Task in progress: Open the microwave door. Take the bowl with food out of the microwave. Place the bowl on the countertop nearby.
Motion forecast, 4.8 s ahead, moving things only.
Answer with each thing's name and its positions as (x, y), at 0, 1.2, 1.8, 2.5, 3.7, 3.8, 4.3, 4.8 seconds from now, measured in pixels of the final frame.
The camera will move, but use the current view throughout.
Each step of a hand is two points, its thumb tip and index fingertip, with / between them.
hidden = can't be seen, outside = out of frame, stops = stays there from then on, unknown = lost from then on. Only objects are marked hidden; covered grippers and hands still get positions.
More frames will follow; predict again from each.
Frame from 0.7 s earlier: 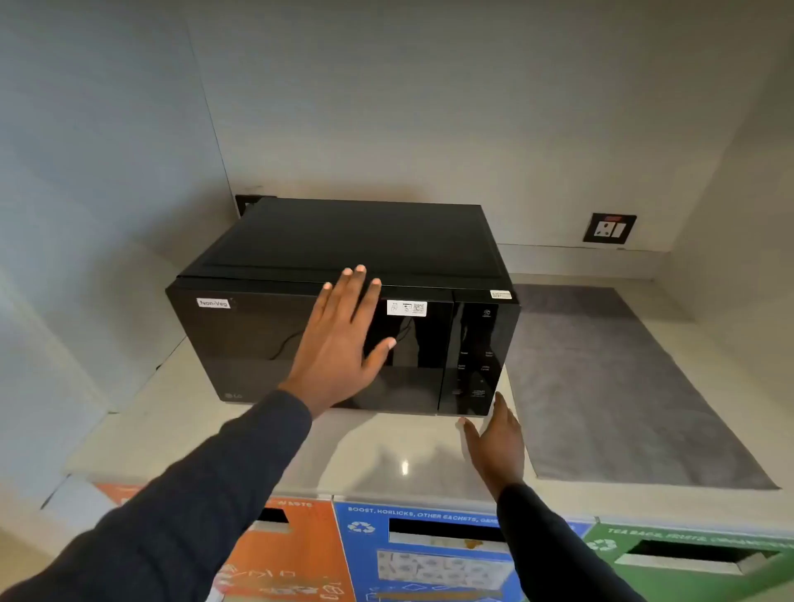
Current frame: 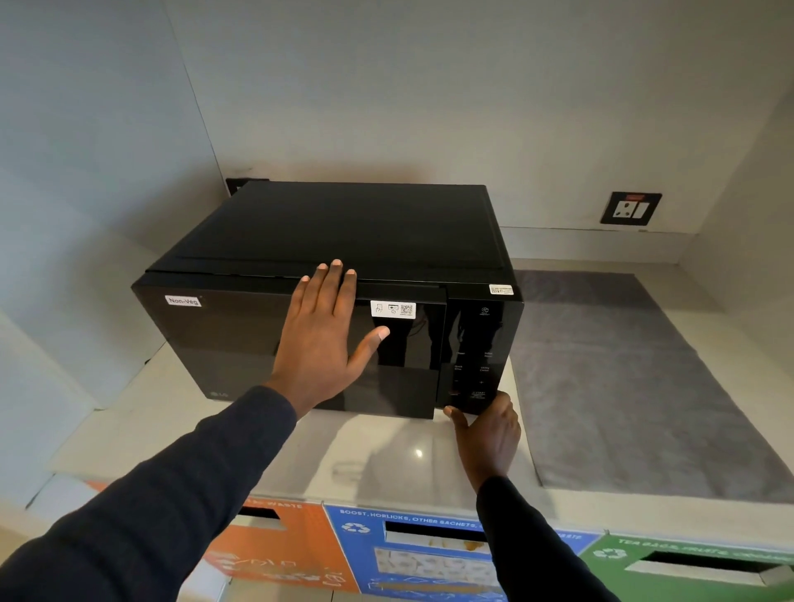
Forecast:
black microwave door: (301, 348) (198, 513) (11, 525) (111, 427) stops
glass bowl with orange food: hidden (330, 316) (330, 316) (330, 316) (331, 317) (330, 319) (336, 354) (399, 429)
left hand: (381, 321)/(345, 273) (219, 365)/(173, 316) (155, 372)/(110, 346) (310, 391)/(277, 371) (281, 293)/(304, 296) (281, 296)/(306, 298) (330, 358)/(320, 334) (394, 442)/(370, 408)
right hand: (448, 409)/(483, 400) (404, 332)/(428, 266) (404, 336)/(428, 266) (313, 441)/(349, 384) (358, 294)/(358, 294) (358, 298)/(352, 294) (356, 353)/(351, 340) (417, 453)/(429, 417)

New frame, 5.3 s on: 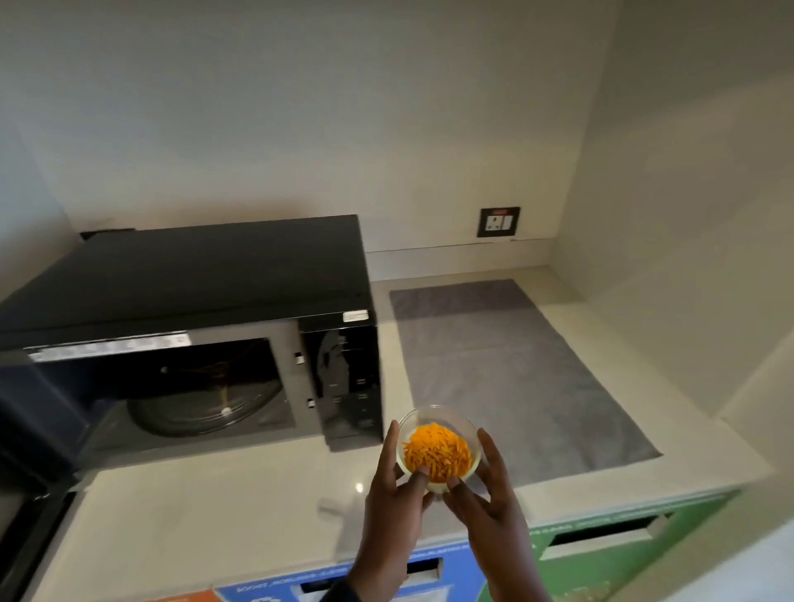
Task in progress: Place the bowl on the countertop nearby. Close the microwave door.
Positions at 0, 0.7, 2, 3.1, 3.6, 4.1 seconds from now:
black microwave door: (22, 509) (22, 509) (22, 509) (212, 482) (230, 415) (221, 404)
glass bowl with orange food: (438, 449) (506, 366) (497, 369) stops
left hand: (425, 475)/(402, 424) (507, 378)/(474, 352) (185, 372)/(169, 357) (93, 368)/(104, 340) (200, 317)/(204, 294) (226, 350)/(220, 290)
right hand: (445, 485)/(474, 435) (518, 382)/(536, 354) (290, 362)/(308, 306) (265, 356)/(300, 316) (249, 370)/(301, 315) (266, 337)/(304, 315)

